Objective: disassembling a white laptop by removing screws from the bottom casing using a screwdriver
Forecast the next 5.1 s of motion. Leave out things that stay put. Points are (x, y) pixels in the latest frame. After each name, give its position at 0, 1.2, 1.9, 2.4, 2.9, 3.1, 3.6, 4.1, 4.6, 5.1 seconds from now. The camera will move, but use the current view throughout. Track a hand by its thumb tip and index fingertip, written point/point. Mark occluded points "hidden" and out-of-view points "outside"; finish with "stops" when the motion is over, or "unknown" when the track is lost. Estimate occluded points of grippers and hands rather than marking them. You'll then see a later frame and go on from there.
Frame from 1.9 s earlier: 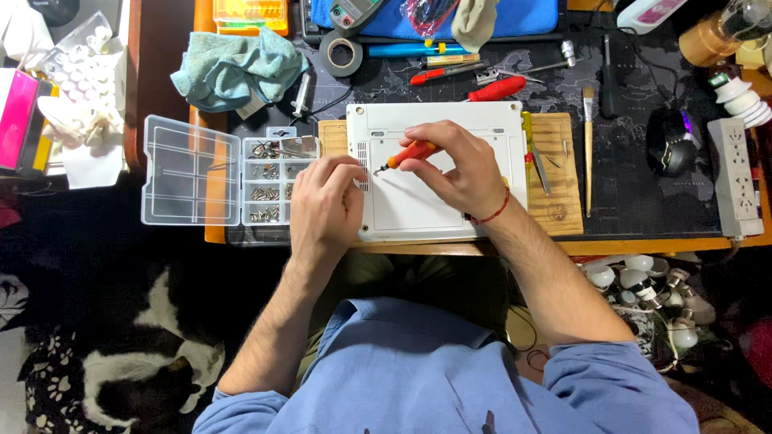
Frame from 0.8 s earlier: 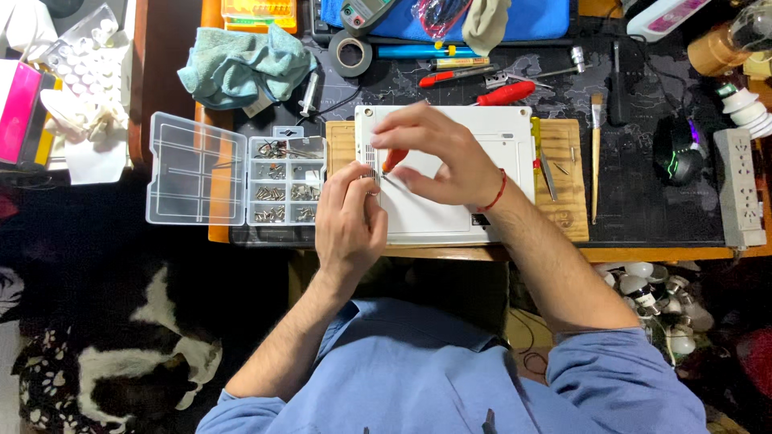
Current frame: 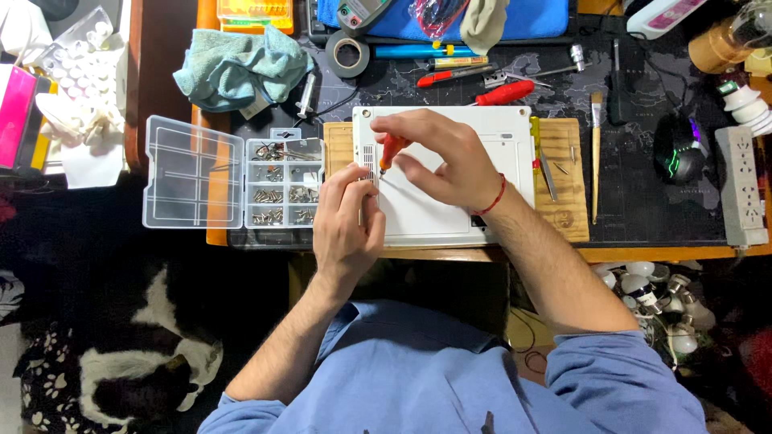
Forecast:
red and orange screwdriver: (391, 148) (411, 131) (397, 143) (388, 166) (391, 161) (407, 149) (401, 110) (405, 115) (405, 113) (394, 124)
left hand: (369, 198)/(376, 194) (384, 181)/(380, 167) (346, 173)/(343, 171) (304, 165)/(305, 161) (299, 161)/(300, 157) (319, 168)/(326, 166) (393, 187)/(396, 174) (404, 197)/(406, 187) stops
right hand: (394, 153)/(375, 119) (410, 140)/(415, 96) (393, 152)/(421, 134) (380, 175)/(405, 161) (385, 167)/(410, 154) (398, 156)/(426, 142) (398, 121)/(393, 82) (395, 127)/(393, 87) (398, 128)/(396, 80) (385, 139)/(379, 108)

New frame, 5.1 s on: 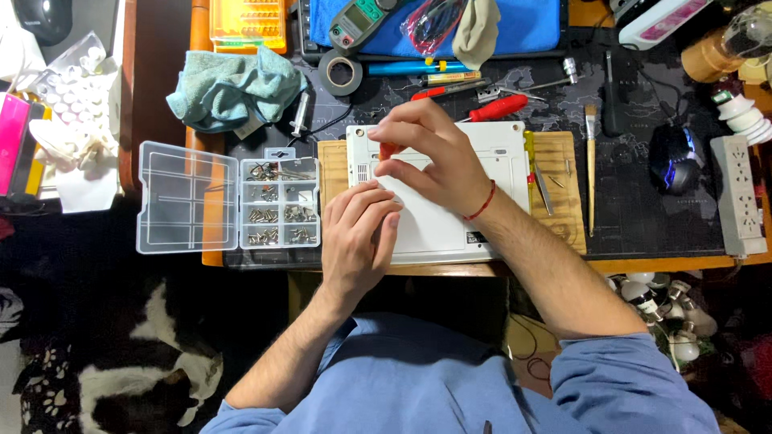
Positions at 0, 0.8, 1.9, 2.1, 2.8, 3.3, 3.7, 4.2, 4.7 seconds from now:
right hand: (379, 161)/(372, 132) (384, 160)/(370, 123) (387, 153)/(374, 132) (389, 150)/(374, 126) (409, 142)/(380, 123) (412, 144)/(379, 128) (402, 142)/(383, 114) (393, 146)/(382, 119) (388, 153)/(379, 118)

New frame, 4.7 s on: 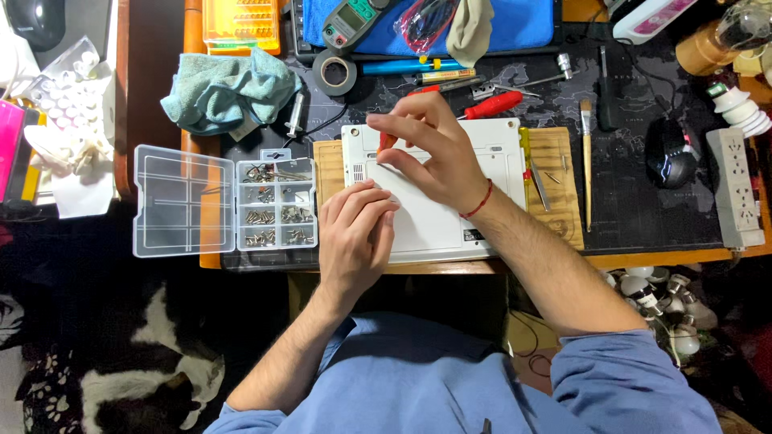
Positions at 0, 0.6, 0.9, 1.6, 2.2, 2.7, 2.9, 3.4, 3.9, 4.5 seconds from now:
right hand: (382, 153)/(372, 117) (384, 152)/(374, 122) (398, 140)/(373, 111) (387, 151)/(373, 119) (391, 145)/(378, 111) (392, 144)/(377, 115) (392, 146)/(372, 110) (386, 151)/(370, 117) (383, 157)/(372, 119) (388, 146)/(378, 107)

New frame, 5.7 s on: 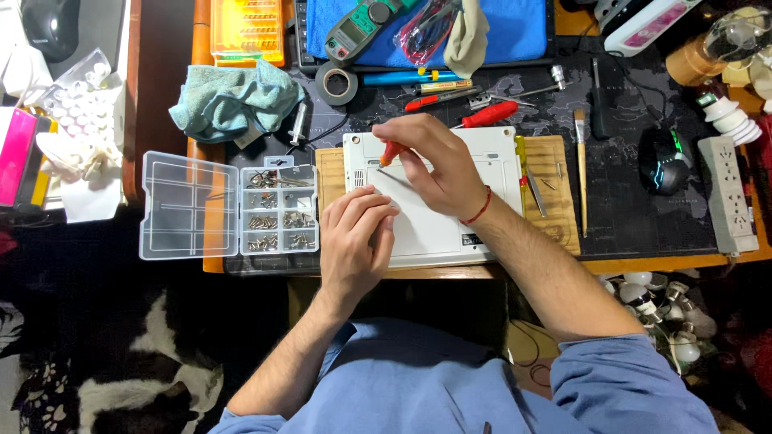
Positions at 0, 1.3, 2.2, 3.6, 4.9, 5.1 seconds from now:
red and orange screwdriver: (391, 151) (392, 151) (390, 152) (399, 150) (405, 144) (406, 135)
left hand: (391, 217)/(397, 214) (390, 218)/(397, 215) (390, 219)/(397, 216) (373, 212)/(371, 196) (370, 211)/(372, 204) (371, 214)/(368, 210)
right hand: (404, 150)/(376, 129) (387, 160)/(381, 132) (388, 156)/(377, 131) (412, 149)/(403, 113) (416, 146)/(412, 110) (407, 140)/(417, 108)

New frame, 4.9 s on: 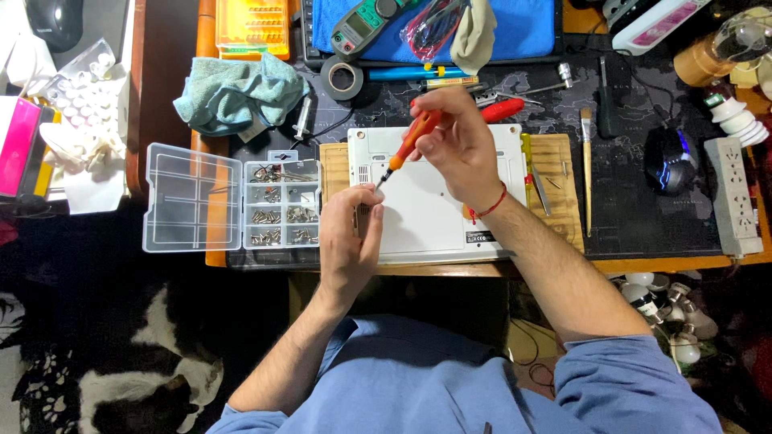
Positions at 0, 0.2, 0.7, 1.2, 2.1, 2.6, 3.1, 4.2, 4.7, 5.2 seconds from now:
red and orange screwdriver: (411, 139) (412, 130) (401, 153) (400, 153) (414, 135) (427, 118) (470, 160) (466, 175) stops
left hand: (375, 206)/(377, 199) (376, 209)/(372, 206) (339, 199)/(339, 199) (299, 184)/(299, 181) (354, 202)/(361, 199) (417, 210)/(420, 203) stops
right hand: (423, 140)/(419, 104) (414, 135)/(425, 102) (400, 157)/(413, 124) (401, 154)/(412, 123) (407, 142)/(424, 106) (434, 121)/(443, 91) (466, 166)/(475, 127) (445, 184)/(458, 156) (441, 186)/(451, 155) (453, 180)/(455, 150)

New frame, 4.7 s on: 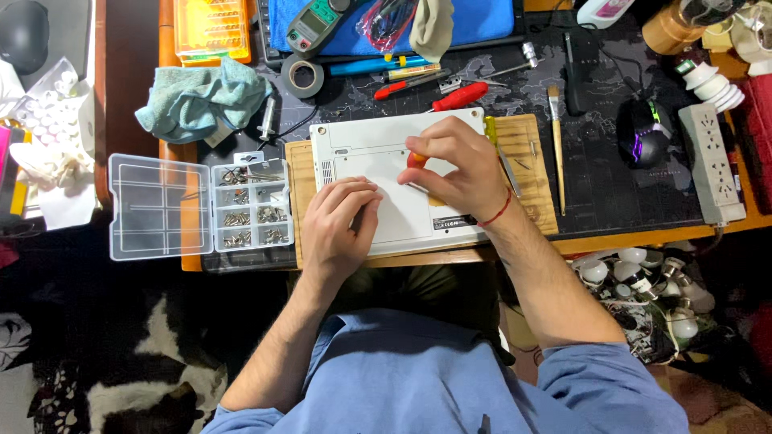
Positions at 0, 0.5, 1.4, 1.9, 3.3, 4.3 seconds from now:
right hand: (397, 175)/(401, 142) (405, 167)/(404, 137) (413, 161)/(395, 146) (417, 164)/(400, 152) (410, 174)/(404, 146) (413, 170)/(408, 148)

